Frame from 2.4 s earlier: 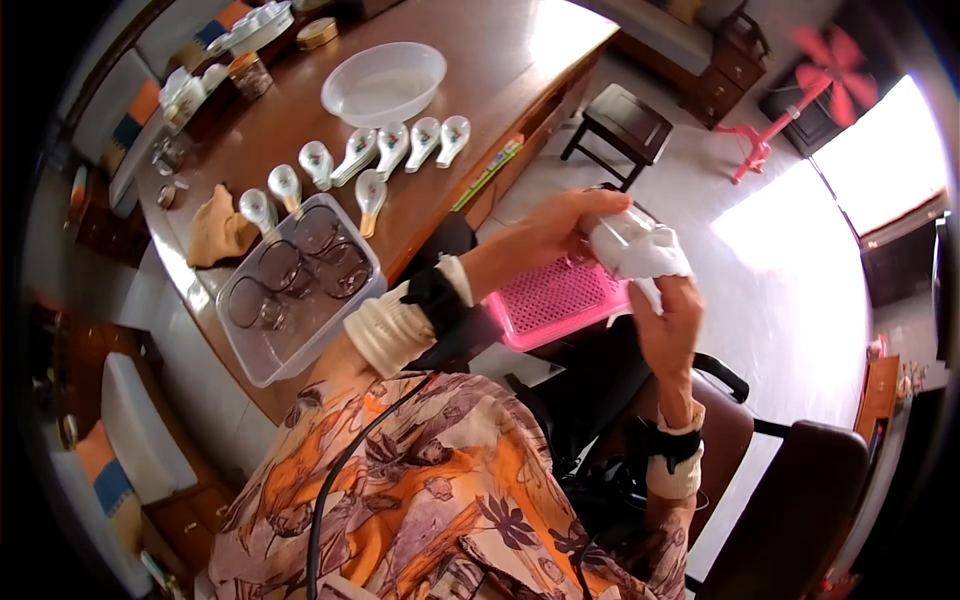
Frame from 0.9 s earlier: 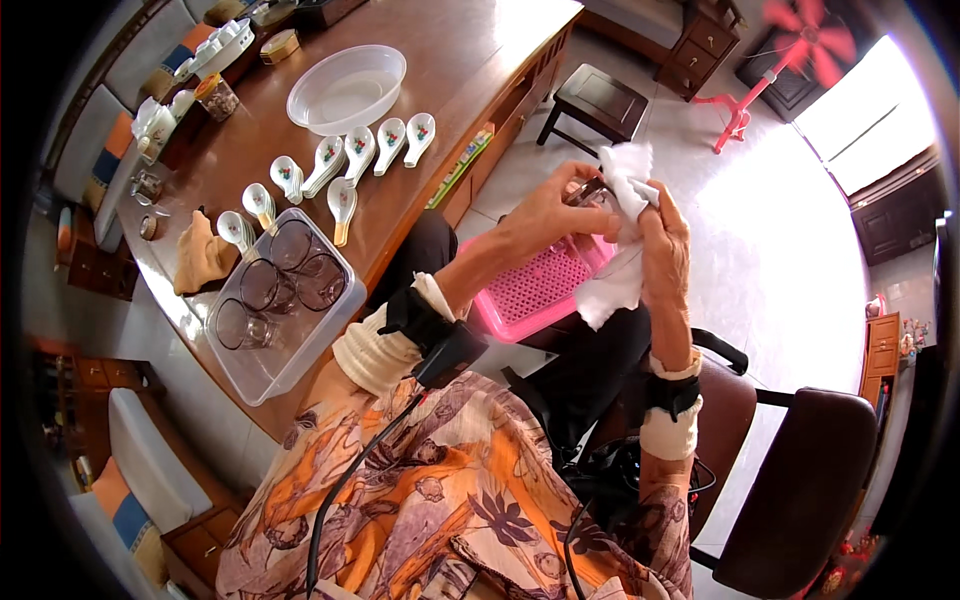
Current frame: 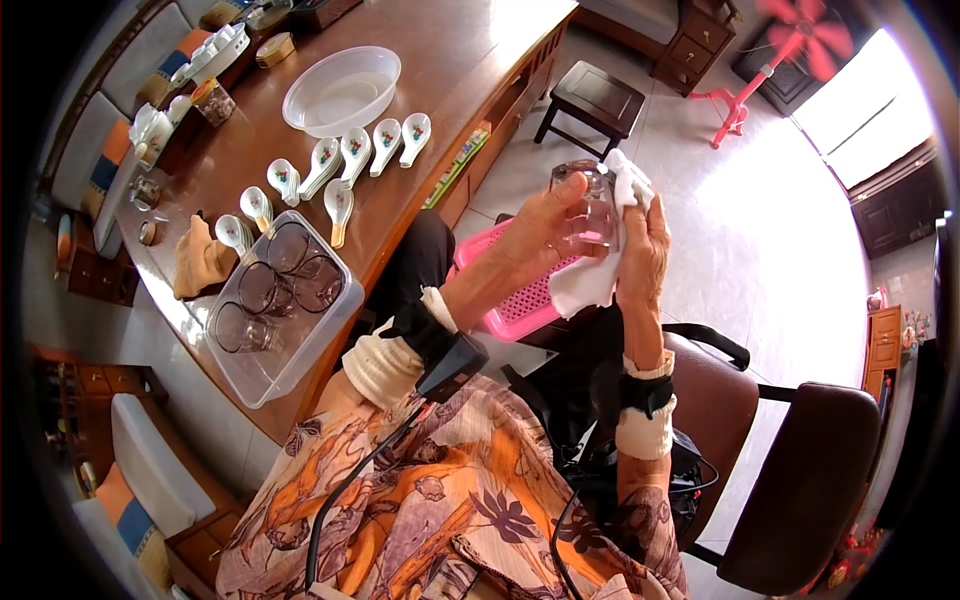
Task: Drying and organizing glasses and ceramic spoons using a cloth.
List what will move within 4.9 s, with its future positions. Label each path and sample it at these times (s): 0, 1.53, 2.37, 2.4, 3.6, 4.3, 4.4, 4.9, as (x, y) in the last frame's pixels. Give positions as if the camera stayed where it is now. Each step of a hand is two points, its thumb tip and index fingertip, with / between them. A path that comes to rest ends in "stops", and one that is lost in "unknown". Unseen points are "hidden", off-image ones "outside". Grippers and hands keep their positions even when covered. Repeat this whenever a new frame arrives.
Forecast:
white cloth: (607, 247) (592, 228) (607, 173) (607, 171) (616, 191) (606, 242) stops
left hand: (569, 175)/(603, 183) (557, 158)/(594, 165) (571, 172)/(596, 186) (572, 176)/(596, 192) (569, 176)/(594, 192) (601, 257)/(590, 175) stops
right hand: (630, 201)/(625, 178) (604, 159)/(599, 143) (590, 196)/(607, 165) (587, 196)/(603, 164) (602, 207)/(610, 183) (607, 212)/(605, 187) (614, 214)/(611, 188) (620, 212)/(614, 193)

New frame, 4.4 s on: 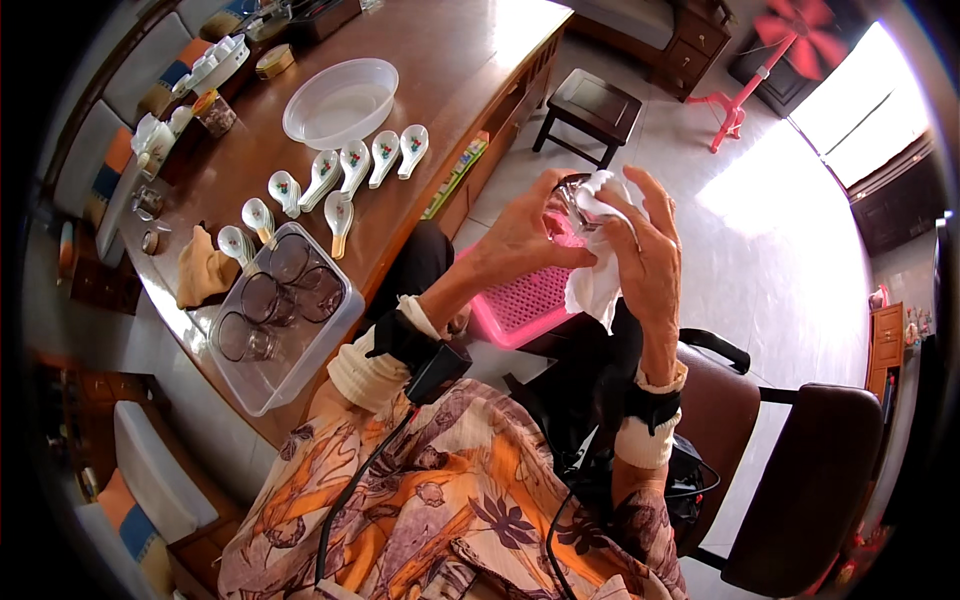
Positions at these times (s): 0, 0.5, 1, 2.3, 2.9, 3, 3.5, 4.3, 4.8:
clear drinking glass: (573, 208) (579, 210) (521, 168) (246, 326) (291, 329) stops
white cloth: (597, 252) (601, 256) (595, 291) (362, 290) (392, 276) (392, 275) (387, 275) (520, 188) (598, 222)
left hand: (594, 261)/(582, 178) (597, 263)/(586, 182) (562, 150)/(567, 148) (242, 304)/(246, 296) (284, 317)/(282, 311) (284, 315)/(282, 308) (294, 309)/(275, 306) (517, 173)/(511, 177) (592, 141)/(593, 153)
right hand: (606, 222)/(603, 196) (612, 220)/(607, 201) (599, 214)/(593, 203) (295, 246)/(318, 238) (327, 242)/(342, 232) (326, 243)/(341, 235) (321, 238)/(337, 228) (556, 116)/(541, 128) (646, 216)/(633, 200)

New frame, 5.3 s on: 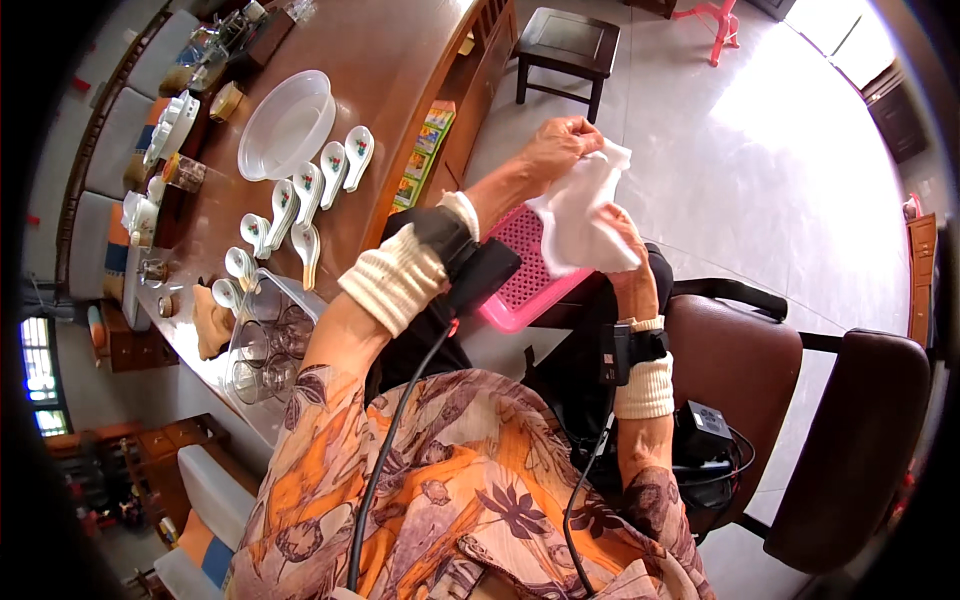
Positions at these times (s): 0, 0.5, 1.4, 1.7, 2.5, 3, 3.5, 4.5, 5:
clear drinking glass: (546, 209) (556, 201) (566, 214) (574, 189) (534, 202) (542, 187) (546, 188) stops
white cloth: (582, 213) (634, 211) (588, 208) (596, 206) (576, 207) (567, 208) (579, 203) (568, 201) (583, 204)
left hand: (604, 139)/(602, 146) (545, 199)/(537, 216) (565, 211)/(550, 211) (574, 177)/(568, 172) (525, 148)/(556, 174) (510, 141)/(552, 161) (520, 144)/(561, 165) (499, 138)/(552, 165) (515, 144)/(556, 175)
right hand: (595, 222)/(586, 208) (664, 190)/(648, 181) (567, 243)/(560, 225) (566, 232)/(566, 218) (539, 247)/(540, 230) (525, 249)/(529, 225) (531, 239)/(535, 214) (524, 231)/(527, 207) (539, 232)/(534, 206)

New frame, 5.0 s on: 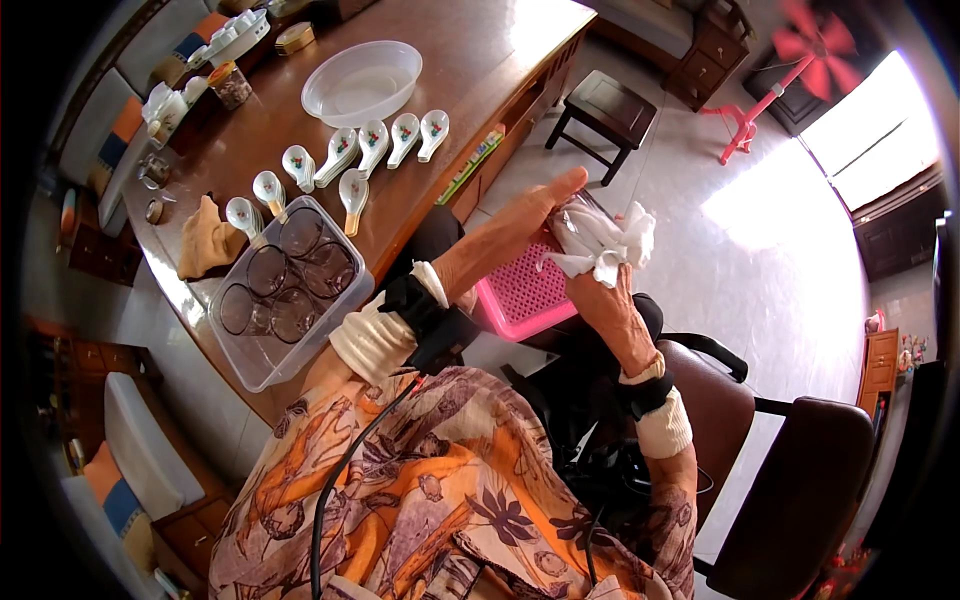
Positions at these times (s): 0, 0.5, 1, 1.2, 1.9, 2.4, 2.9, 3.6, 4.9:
clear drinking glass: (579, 223) (574, 219) (571, 218) (569, 206) (585, 226) (582, 195) (582, 199) (579, 188) (587, 185)
white cloth: (605, 242) (598, 243) (613, 254) (642, 262) (643, 236) (616, 227) (630, 204) (612, 211) (615, 241)
left hand: (573, 175)/(590, 212) (581, 192)/(586, 201) (560, 176)/(574, 203) (548, 165)/(568, 196) (600, 199)/(604, 198) (569, 168)/(607, 190) (570, 168)/(603, 190) (562, 160)/(601, 174) (555, 151)/(583, 160)
right hand: (560, 256)/(563, 232) (552, 270)/(554, 241) (578, 267)/(580, 240) (609, 272)/(613, 246) (621, 240)/(625, 221) (585, 256)/(589, 226) (617, 208)/(616, 190) (570, 229)/(584, 203) (585, 242)/(583, 224)

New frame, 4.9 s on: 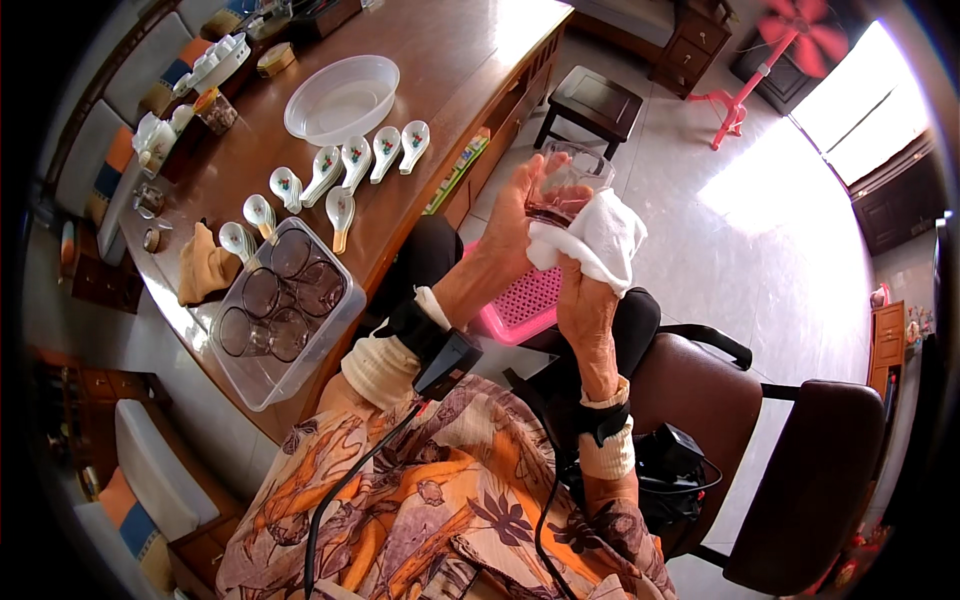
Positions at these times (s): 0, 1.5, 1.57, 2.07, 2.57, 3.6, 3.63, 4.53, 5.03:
clear drinking glass: (569, 184) (568, 189) (570, 188) (567, 208) (574, 200) (573, 210) (572, 210) (591, 206) (599, 198)
white cloth: (600, 238) (594, 243) (596, 240) (616, 206) (606, 239) (606, 242) (605, 242) (628, 249) (643, 253)
left hand: (533, 153)/(565, 160) (540, 159)/(568, 164) (544, 161)/(572, 167) (561, 175)/(586, 183) (544, 163)/(578, 171) (546, 163)/(587, 181) (544, 162)/(585, 180) (564, 167)/(588, 203) (562, 162)/(568, 209)
right hand: (570, 242)/(567, 224) (556, 254)/(553, 239) (556, 250)/(553, 236) (607, 207)/(593, 203) (594, 233)/(578, 225) (593, 240)/(579, 231) (592, 241)/(578, 233) (604, 251)/(606, 236) (619, 261)/(622, 236)

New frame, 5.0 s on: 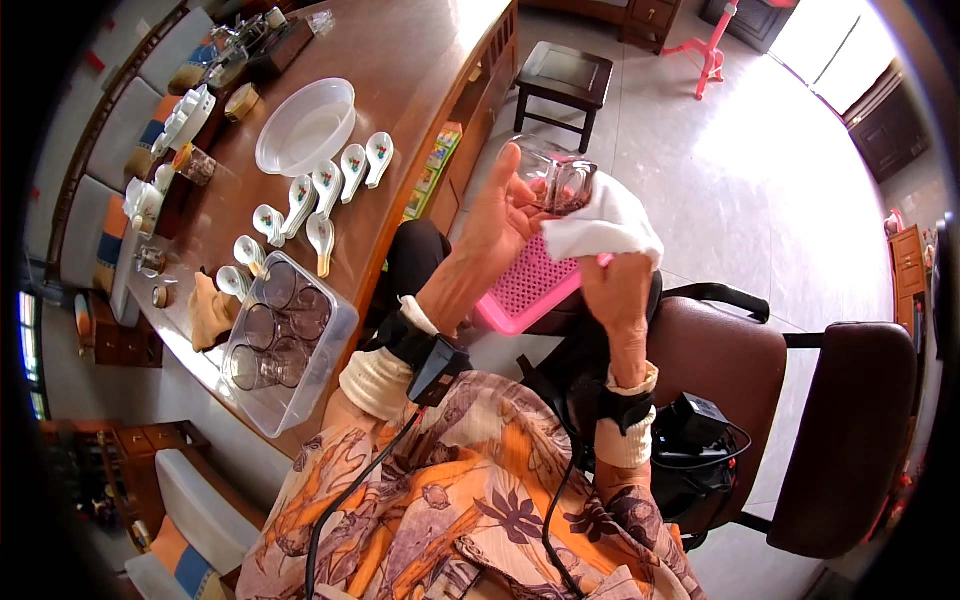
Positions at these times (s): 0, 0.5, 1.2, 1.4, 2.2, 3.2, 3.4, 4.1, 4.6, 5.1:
clear drinking glass: (550, 177) (524, 168) (523, 160) (540, 148) (529, 115) (257, 378) (270, 378) (282, 368) stops
white cloth: (609, 225) (575, 219) (565, 214) (593, 191) (540, 175) (315, 240) (307, 257) (319, 285) (325, 256) (367, 248)
left hand: (503, 150)/(521, 196) (478, 149)/(512, 184) (466, 148)/(493, 194) (494, 146)/(523, 168) (541, 187)/(527, 66) (274, 399)/(244, 348) (285, 399)/(259, 348) (294, 393)/(280, 336) (275, 380)/(256, 329) (247, 368)/(260, 376)
right hand: (584, 238)/(583, 212) (551, 236)/(549, 205) (529, 226)/(532, 203) (545, 190)/(557, 168) (584, 137)/(546, 107) (302, 241)/(294, 237) (297, 265)/(287, 268) (327, 308)/(307, 310) (333, 272)/(305, 267) (370, 252)/(355, 247)

